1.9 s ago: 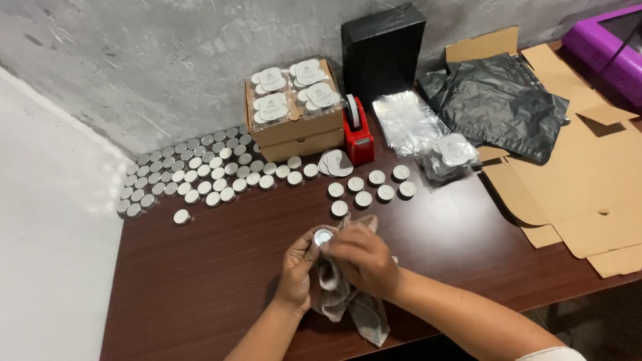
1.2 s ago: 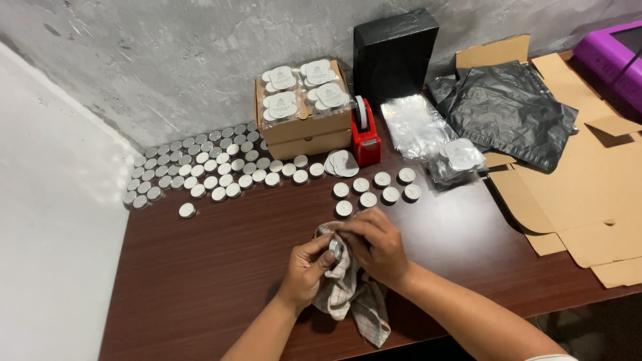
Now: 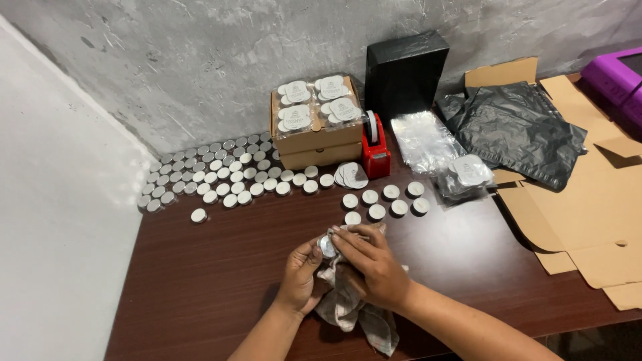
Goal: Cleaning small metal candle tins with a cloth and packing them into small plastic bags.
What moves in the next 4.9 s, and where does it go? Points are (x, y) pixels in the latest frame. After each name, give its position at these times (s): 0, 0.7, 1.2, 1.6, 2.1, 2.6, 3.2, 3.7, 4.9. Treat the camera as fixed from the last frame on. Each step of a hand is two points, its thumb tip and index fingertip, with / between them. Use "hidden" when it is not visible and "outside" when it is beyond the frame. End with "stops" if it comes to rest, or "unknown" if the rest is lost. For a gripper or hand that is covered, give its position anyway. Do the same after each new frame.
left hand: (321, 248)/(333, 235) (315, 247)/(329, 239) (330, 263)/(335, 246) (334, 263)/(340, 242) (335, 260)/(338, 234) (326, 251)/(328, 234) (327, 250)/(333, 231) (328, 250)/(324, 230) (324, 246)/(330, 229)
right hand: (338, 266)/(333, 238) (336, 294)/(326, 253) (334, 292)/(326, 261) (347, 265)/(333, 260) (351, 264)/(335, 253) (344, 264)/(328, 254) (355, 249)/(336, 233) (354, 254)/(329, 239) (349, 266)/(334, 244)

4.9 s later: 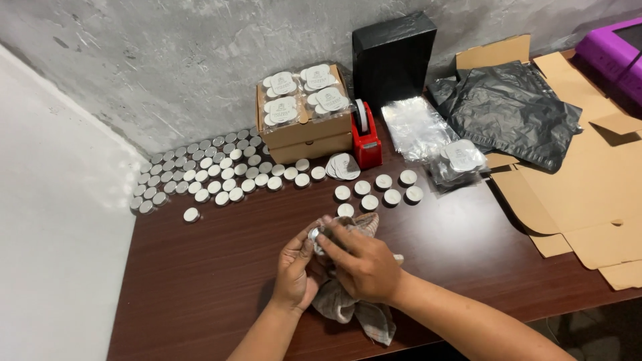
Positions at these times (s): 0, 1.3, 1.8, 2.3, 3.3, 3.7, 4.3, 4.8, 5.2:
small metal candle tin: (316, 239) (324, 236) (326, 243) stops
left hand: (313, 241)/(319, 223) (321, 244)/(323, 226) (315, 243)/(324, 223) (320, 241)/(332, 233) (329, 247)/(328, 223) (331, 253)/(327, 227) (321, 246)/(323, 228) stops
right hand: (339, 259)/(320, 239) (334, 250)/(329, 242) (333, 243)/(325, 246) (335, 246)/(324, 246) (340, 237)/(328, 239) (335, 244)/(326, 242) stops

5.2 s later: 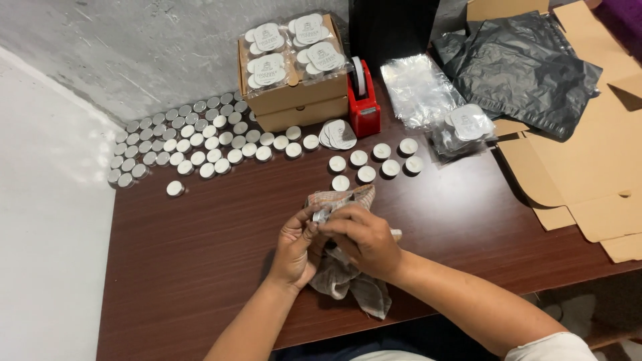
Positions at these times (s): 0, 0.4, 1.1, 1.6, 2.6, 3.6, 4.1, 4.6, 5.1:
checked cloth: (347, 267) (348, 263) (350, 254) (348, 252) (350, 252) (349, 256) (355, 248) (344, 258) (335, 281)
small metal candle tin: (321, 217) (321, 223) hidden hidden hidden (324, 242) (426, 186) (420, 185) (420, 185)
left hand: (318, 223)/(318, 205) (310, 215)/(322, 206) (302, 218)/(317, 230) (293, 209)/(317, 231) (312, 204)/(340, 217) (293, 218)/(332, 226) (354, 255)/(352, 237) (349, 249)/(345, 237) (288, 196)/(286, 195)
right hand: (329, 223)/(322, 224) (328, 219)/(320, 222) (314, 245)/(307, 244) (315, 249)/(302, 251) (321, 245)/(308, 244) (321, 253)/(313, 229) (430, 199)/(432, 178) (352, 256)/(346, 213) (328, 255)/(332, 261)

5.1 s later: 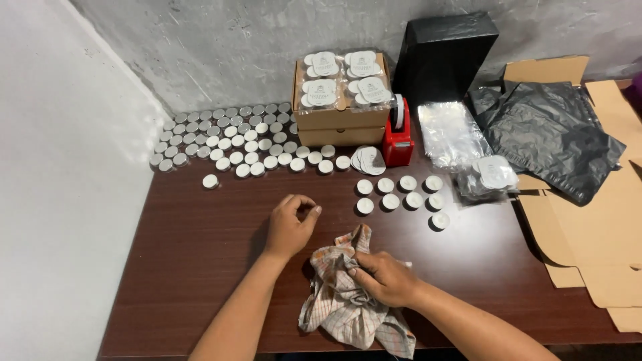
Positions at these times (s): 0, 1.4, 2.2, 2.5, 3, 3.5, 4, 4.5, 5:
small metal candle tin: (297, 164) (349, 239) (347, 244) (347, 254) (346, 254) (341, 253) (349, 245) (359, 253) (356, 252)
left hand: (317, 209)/(315, 207) (342, 216)/(357, 227) (340, 230)/(352, 236) (341, 238)/(356, 232) (344, 236)/(350, 249) (334, 235)/(345, 242) (344, 234)/(349, 230) (370, 265)/(361, 242) (366, 265)/(359, 243)
right hand: (349, 271)/(350, 277) (368, 230)/(356, 219) (346, 273)/(345, 234) (344, 277)/(344, 234) (346, 281)/(348, 238) (338, 294)/(339, 248) (355, 265)/(348, 241) (368, 256)/(359, 247) (368, 264)/(359, 258)

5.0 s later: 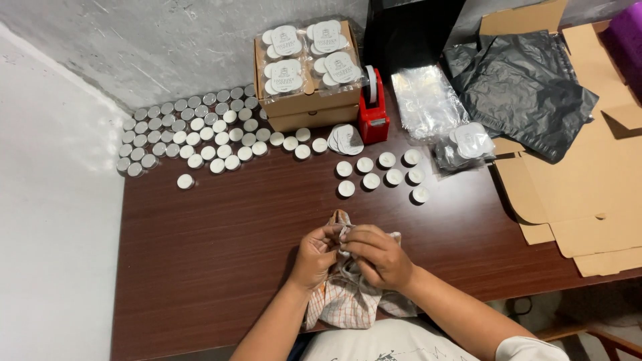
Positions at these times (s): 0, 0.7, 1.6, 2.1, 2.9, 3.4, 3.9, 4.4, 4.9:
left hand: (351, 249)/(343, 228) (345, 239)/(337, 214) (332, 227)/(337, 213) (333, 234)/(338, 220) (347, 246)/(344, 229) (351, 247)/(349, 230) (339, 234)/(337, 220) stops
right hand: (352, 254)/(343, 249) (349, 241)/(342, 233) (350, 238)/(344, 233) (353, 243)/(347, 230) (358, 237)/(350, 226) (363, 243)/(349, 234) (355, 247)/(344, 239) (355, 233)/(344, 229) (355, 227)/(346, 225)

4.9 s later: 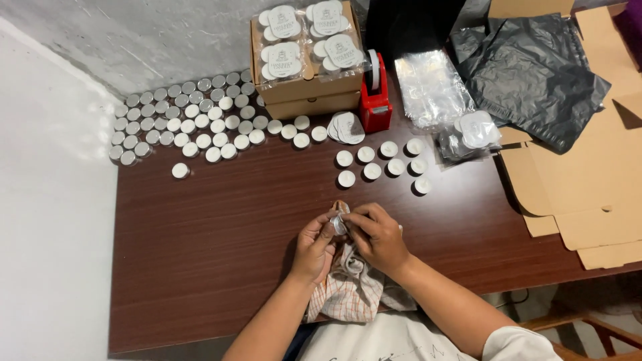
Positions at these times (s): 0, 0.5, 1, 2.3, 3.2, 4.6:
right hand: (353, 220)/(344, 217) (350, 227)/(342, 224) (346, 235)/(335, 235) (351, 216)/(341, 218) (341, 234)/(332, 226) (333, 268)/(325, 231)

